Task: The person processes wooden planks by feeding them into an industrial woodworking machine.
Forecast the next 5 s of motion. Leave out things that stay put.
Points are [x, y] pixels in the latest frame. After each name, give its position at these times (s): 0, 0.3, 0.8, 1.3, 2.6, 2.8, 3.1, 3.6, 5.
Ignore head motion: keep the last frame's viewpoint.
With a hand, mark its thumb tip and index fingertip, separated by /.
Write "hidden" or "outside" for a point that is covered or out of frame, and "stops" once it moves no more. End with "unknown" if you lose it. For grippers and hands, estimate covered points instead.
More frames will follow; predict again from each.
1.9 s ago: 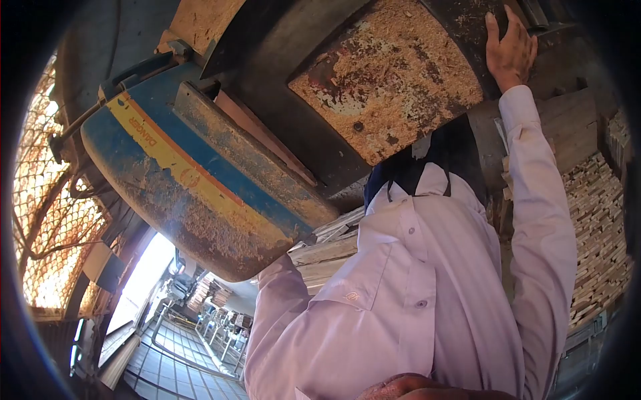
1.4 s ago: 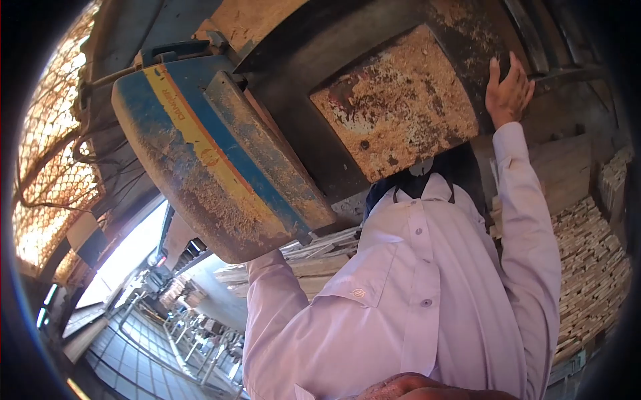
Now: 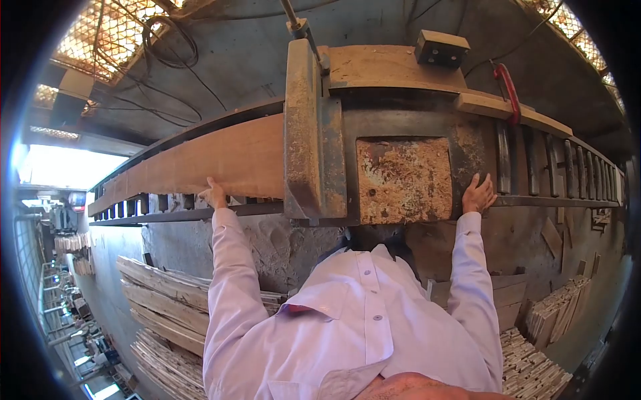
long wooden plank: [225, 160] [215, 161] [208, 164] [220, 164] [222, 163] [218, 161] [209, 165] stops
narrow wooden offcut strip: hidden hidden hidden hidden [429, 162] [475, 154] [469, 169] [393, 212] hidden
left hand: [209, 176]/[201, 192] [227, 192]/[229, 199] [235, 185]/[238, 184] [275, 190]/[279, 188] [282, 195]/[278, 186] [281, 197]/[277, 189] [286, 203]/[279, 194] [385, 235]/[374, 215] [222, 219]/[229, 218]
right hand: [478, 175]/[490, 174] [478, 176]/[491, 175] [478, 176]/[492, 175] [475, 175]/[490, 173] [421, 168]/[421, 172] [470, 158]/[462, 160] [464, 179]/[460, 173] [417, 225]/[415, 212] [467, 182]/[475, 176]

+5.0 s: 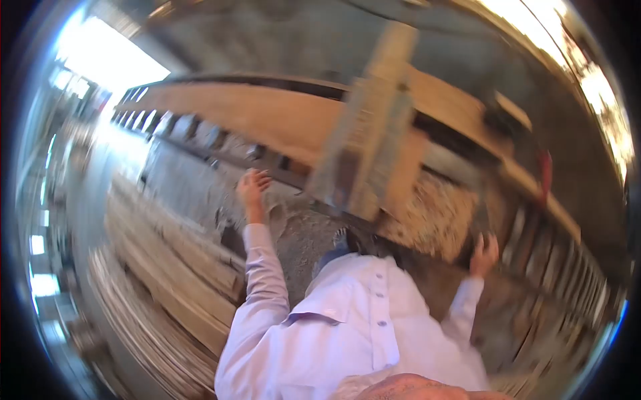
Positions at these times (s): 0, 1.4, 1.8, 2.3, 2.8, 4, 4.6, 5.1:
long wooden plank: [265, 115] [273, 113] [270, 107] [271, 111] [282, 108] [315, 114] [328, 119] [327, 119]
left hand: [252, 171]/[258, 173] [293, 156]/[288, 145] [281, 139]/[283, 138] [311, 160]/[311, 152] [284, 132]/[291, 133] [298, 145]/[302, 143] [285, 136]/[290, 139] [285, 136]/[291, 140]
right hand: [481, 237]/[490, 235] [484, 193]/[499, 189] [484, 239]/[499, 239] [483, 239]/[500, 240] [472, 240]/[493, 234] [482, 239]/[496, 239] stops

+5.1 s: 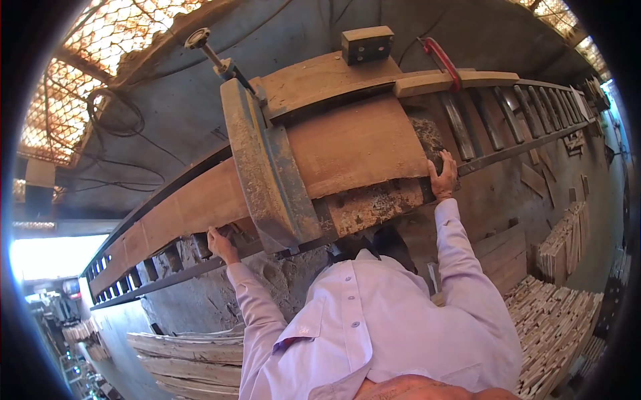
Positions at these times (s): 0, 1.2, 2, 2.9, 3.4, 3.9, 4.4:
long wooden plank: [215, 198] [195, 211] [175, 222] [194, 211] [191, 208] [203, 206] [200, 201]
wide cut wooden board: hidden [370, 167] [495, 129] [502, 130] stops
left hand: [210, 227]/[217, 224] [210, 226]/[215, 226] [217, 224]/[219, 219] [219, 222]/[222, 219] [223, 221]/[212, 215] [231, 217]/[232, 211] [219, 213]/[225, 209]
right hand: [430, 162]/[442, 151] [400, 189]/[394, 184] [478, 155]/[489, 151] [440, 160]/[453, 150] [439, 160]/[453, 151] [412, 156]/[438, 139] [413, 151]/[437, 137]

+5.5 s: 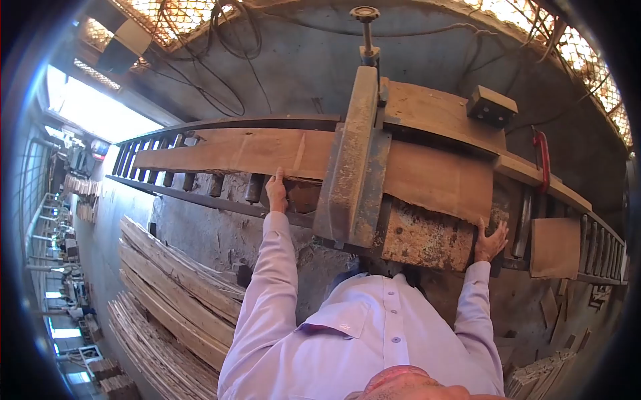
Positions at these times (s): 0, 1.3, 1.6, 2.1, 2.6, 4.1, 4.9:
long wooden plank: [301, 155] [268, 153] [259, 154] [252, 153] [253, 154] [286, 157] [325, 162]
cut wooden board with wavy edge: hidden [446, 181] [452, 200] [537, 251] [567, 247] [566, 234] [566, 234]
left hand: [280, 167]/[287, 172] [304, 176]/[308, 178] [306, 177]/[310, 181] [321, 167]/[323, 170] [326, 165]/[327, 169] [288, 182]/[297, 183] [294, 183]/[298, 181]
right hand: [481, 221]/[504, 220] [456, 209]/[449, 204] [456, 223]/[453, 217] [553, 272]/[549, 271] [553, 259]/[552, 276] [492, 233]/[510, 232] [489, 225]/[509, 227]

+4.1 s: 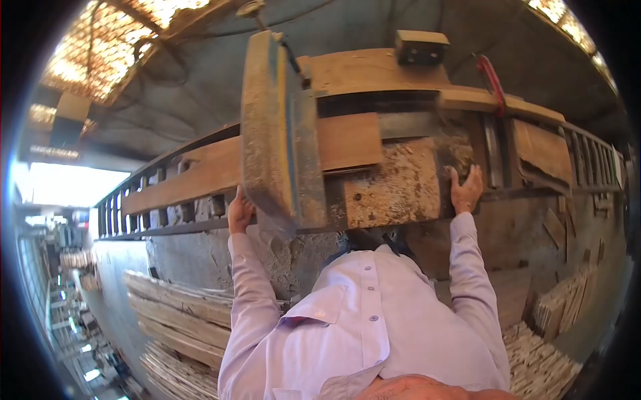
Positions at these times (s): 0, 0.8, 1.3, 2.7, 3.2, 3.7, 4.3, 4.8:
long wooden plank: [230, 165] [270, 155] [273, 154] [249, 159] [244, 163] [204, 182] [207, 178] [195, 187]
cut wooden board with pale streak: hidden hidden hidden hidden hidden [384, 128] [401, 167] [536, 149]
left hand: [239, 186]/[249, 185] [248, 185]/[251, 182] [235, 180]/[243, 177] [227, 184]/[237, 189] [240, 182]/[238, 190] [236, 190]/[233, 188] [243, 180]/[241, 183] [242, 182]/[249, 182]
right hand: [455, 170]/[476, 165] [449, 163]/[474, 159] [444, 149]/[470, 147] [441, 149]/[468, 145] [453, 148]/[468, 146] [389, 160]/[382, 154] [424, 187]/[419, 184] [568, 179]/[559, 176]

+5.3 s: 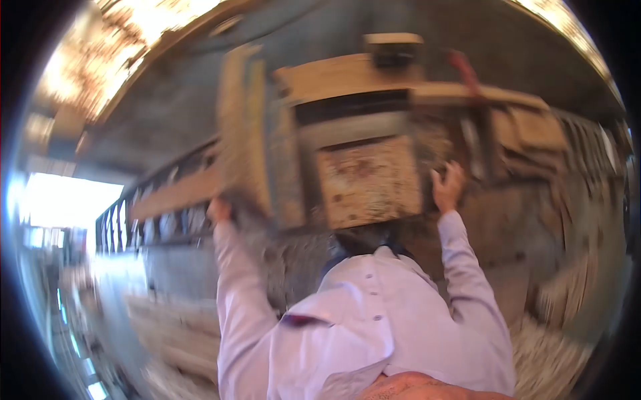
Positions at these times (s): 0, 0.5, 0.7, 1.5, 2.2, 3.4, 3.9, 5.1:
long wooden plank: [200, 187] [246, 174] [263, 169] [319, 155] [315, 156] [310, 158] [273, 169] [274, 169]
left hand: [223, 196]/[219, 192] [234, 201]/[240, 200] [210, 200]/[218, 197] [253, 193]/[255, 189] [251, 194]/[254, 191] [228, 199]/[230, 195] [220, 194]/[225, 197] [225, 189]/[229, 188]
right hand: [437, 171]/[450, 162] [429, 171]/[447, 160] [428, 171]/[447, 160] [421, 157]/[445, 147] [420, 158]/[431, 148] [419, 156]/[430, 145] [417, 155]/[436, 141] [416, 154]/[435, 142]

